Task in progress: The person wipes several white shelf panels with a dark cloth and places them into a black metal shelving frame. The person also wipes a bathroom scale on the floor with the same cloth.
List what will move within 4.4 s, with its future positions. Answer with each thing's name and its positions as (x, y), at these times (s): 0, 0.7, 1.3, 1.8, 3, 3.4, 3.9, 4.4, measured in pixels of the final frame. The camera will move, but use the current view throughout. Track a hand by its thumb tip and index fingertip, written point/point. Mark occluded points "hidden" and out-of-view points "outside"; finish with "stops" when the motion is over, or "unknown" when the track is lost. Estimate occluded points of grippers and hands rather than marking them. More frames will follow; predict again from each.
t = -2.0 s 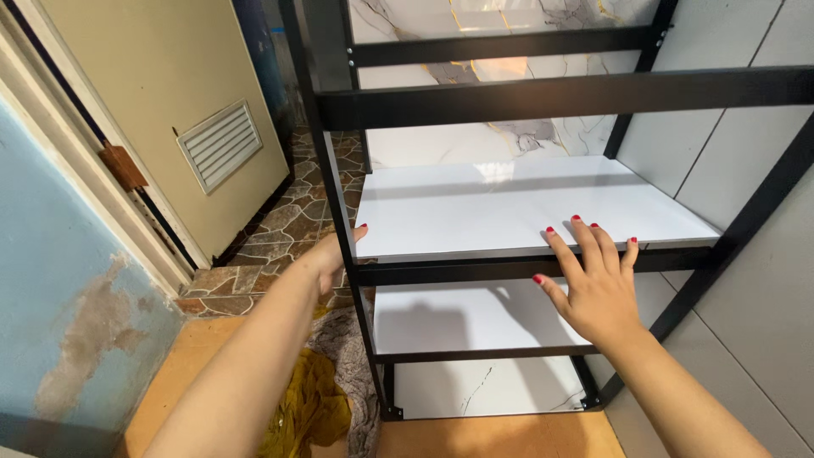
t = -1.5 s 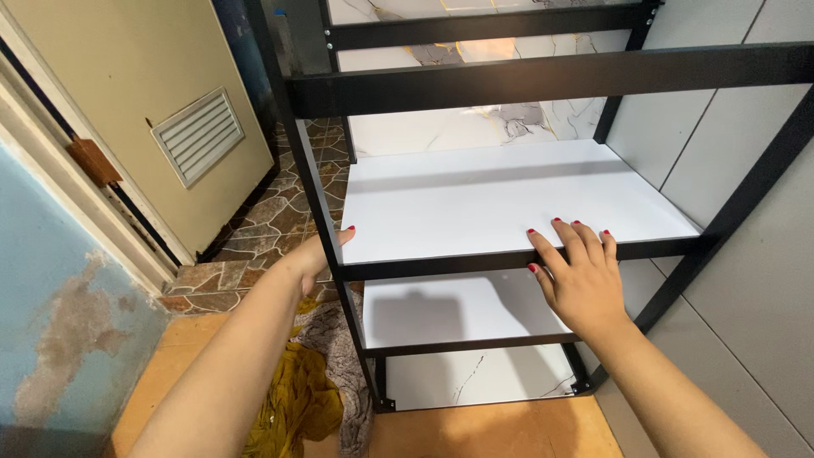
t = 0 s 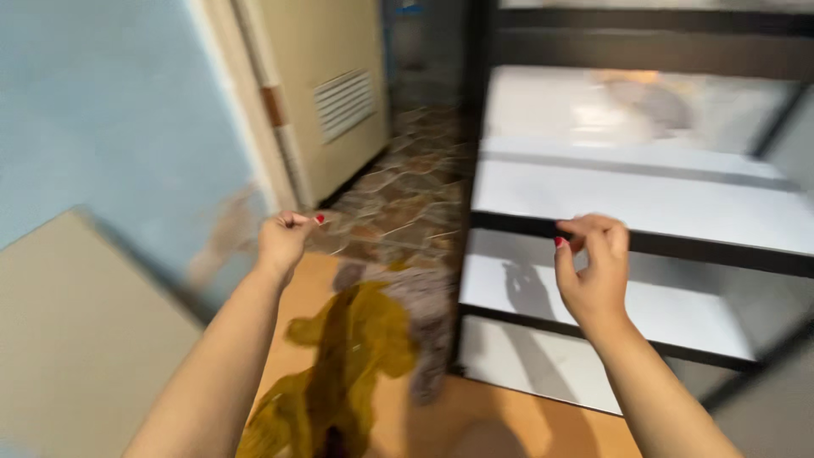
grey-white shelf panel with notched corners: (83, 350) (83, 350) (98, 353) (125, 295) (133, 358) (114, 337) (105, 365) (186, 310)
dark cloth with purple pattern: hidden outside outside outside (76, 313) outside (89, 404) (52, 383)
left hand: (314, 217)/(314, 229) outside outside outside outside outside outside outside
right hand: (556, 244)/(561, 229) outside outside/(165, 444) outside (6, 294)/(30, 284) (12, 450)/outside (100, 355)/(105, 331) (24, 358)/(17, 314)

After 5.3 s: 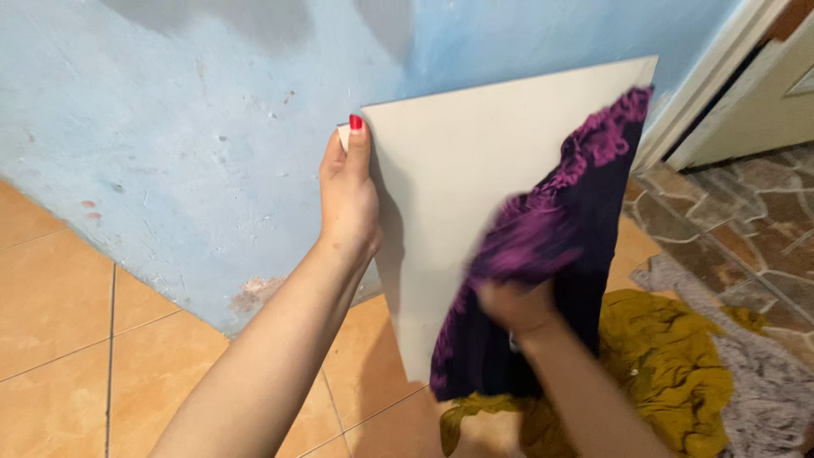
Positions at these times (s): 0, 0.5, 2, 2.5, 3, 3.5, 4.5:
grey-white shelf panel with notched corners: (483, 210) (512, 221) (504, 244) (581, 290) (540, 204) (585, 214) (559, 357)
dark cloth with purple pattern: (541, 267) (687, 249) (523, 341) (495, 278) (591, 374) (626, 434) outside
left hand: (359, 122)/(381, 130) (353, 105)/(379, 108) (370, 143)/(388, 144) (410, 133)/(430, 133) (337, 102)/(367, 85) (340, 111)/(377, 91) (402, 198)/(433, 185)
right hand: (493, 264)/(494, 243) outside (533, 309)/(549, 298) (464, 265)/(486, 243) (669, 317)/(686, 306) (664, 323)/(657, 306) (737, 356)/(753, 332)

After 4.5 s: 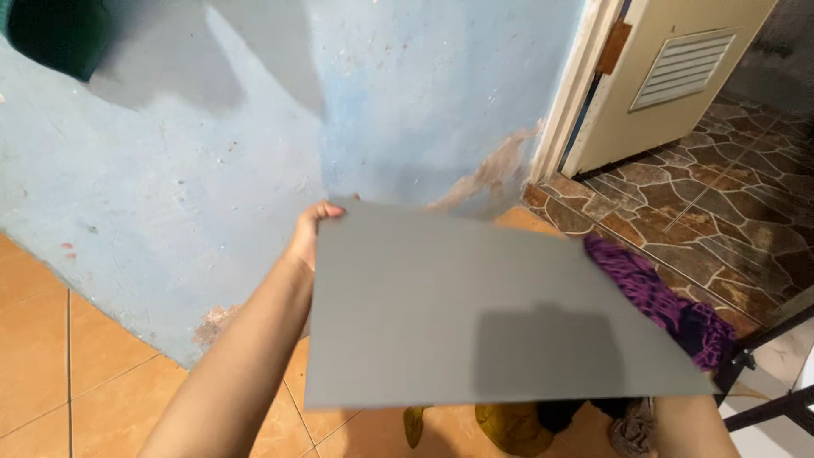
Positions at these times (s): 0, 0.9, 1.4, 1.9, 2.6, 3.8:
grey-white shelf panel with notched corners: (477, 312) (406, 320) (418, 297) (407, 287) (398, 276) (418, 284)
dark cloth with purple pattern: (661, 305) (448, 258) (520, 284) (511, 299) (451, 349) (522, 356)
left hand: (337, 210)/(362, 200) (397, 212)/(414, 204) (402, 242)/(441, 208) (369, 218)/(400, 198) (344, 185)/(372, 197) (342, 194)/(367, 205)
right hand: (596, 285)/(604, 267) (437, 203)/(455, 175) (553, 226)/(535, 217) (502, 261)/(510, 263) (409, 365)/(433, 331) (527, 319)/(533, 313)

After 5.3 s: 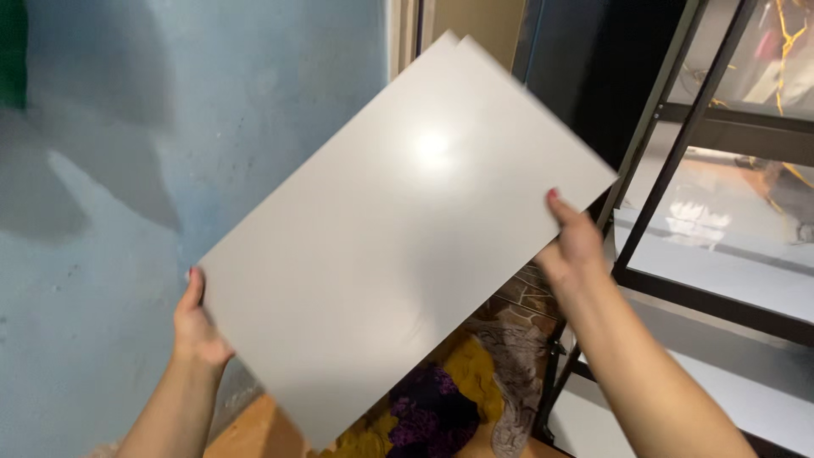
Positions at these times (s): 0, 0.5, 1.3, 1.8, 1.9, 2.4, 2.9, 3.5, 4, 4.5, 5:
grey-white shelf panel with notched corners: (394, 235) (380, 250) (300, 361) (315, 366) (305, 374) (309, 386) (300, 399) (306, 371) (312, 364) (313, 363) (308, 372)
dark cloth with purple pattern: (430, 413) (430, 413) (412, 382) (328, 370) (344, 361) (328, 381) (354, 372) (371, 381) (344, 391) (356, 362) (385, 371)
left hand: (192, 268)/(234, 259) (186, 235)/(229, 231) (195, 329)/(222, 336) (224, 336)/(248, 344) (221, 341)/(244, 348) (202, 368)/(226, 372) (186, 384)/(209, 388) (190, 369)/(211, 373) (202, 357)/(219, 363) (206, 350)/(222, 355) (211, 339)/(222, 347)
right hand: (550, 196)/(542, 192) (530, 248)/(500, 244) (446, 370)/(432, 366) (290, 410)/(279, 390) (314, 385)/(309, 361) (270, 437)/(258, 407) (321, 393)/(323, 370) (355, 435)/(355, 404) (254, 451)/(257, 412) (313, 403)/(309, 379) (393, 376)/(407, 364)

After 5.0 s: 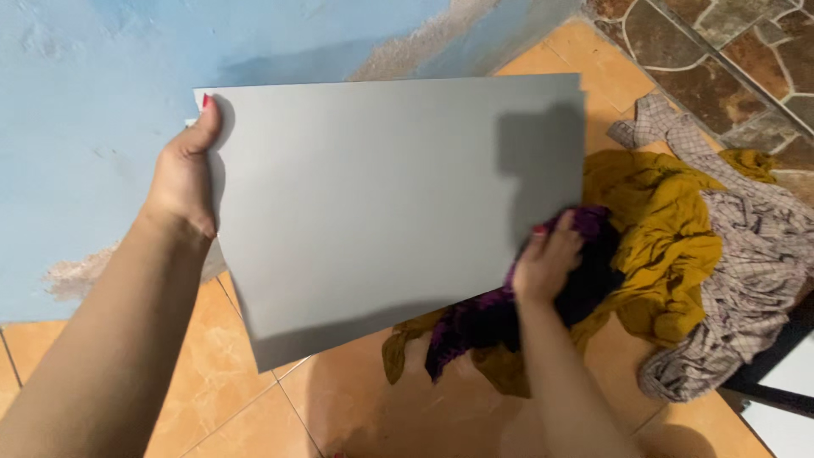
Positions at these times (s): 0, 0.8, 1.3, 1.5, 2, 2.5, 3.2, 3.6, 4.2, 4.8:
grey-white shelf panel with notched corners: (394, 204) (373, 254) (225, 197) (324, 185) hidden hidden hidden hidden hidden hidden
dark cloth with purple pattern: (528, 290) (462, 432) hidden hidden hidden hidden hidden hidden hidden hidden
left hand: (213, 108)/(257, 117) (135, 66)/(234, 102) outside outside (276, 60)/(406, 101) outside outside unknown
right hand: (538, 229)/(571, 215) (460, 326)/(494, 287) (727, 273)/(653, 241) outside unknown

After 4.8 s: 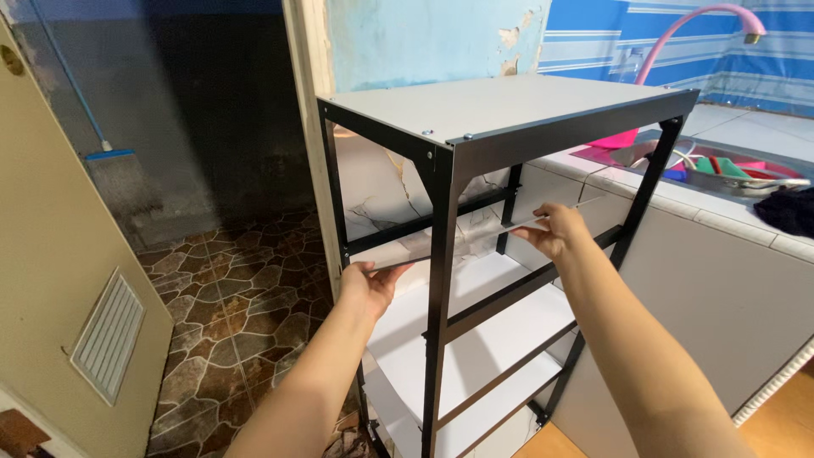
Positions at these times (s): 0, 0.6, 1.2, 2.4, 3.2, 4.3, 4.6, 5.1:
grey-white shelf panel with notched corners: (473, 237) (502, 204) (502, 201) (502, 198) (498, 214) (501, 242) (494, 242) (486, 253)
left hand: (371, 265)/(386, 261) (387, 235)/(400, 239) (385, 224)/(395, 225) (382, 226)/(397, 227) (386, 225)/(395, 229) (387, 247)/(395, 246) (386, 249)/(395, 250) (383, 256)/(391, 257)
right hand: (543, 205)/(536, 209) (570, 176)/(590, 151) (569, 183)/(580, 164) (578, 177)/(577, 167) (579, 196)/(604, 162) (582, 225)/(581, 221) (588, 228)/(601, 225) (615, 224)/(644, 208)

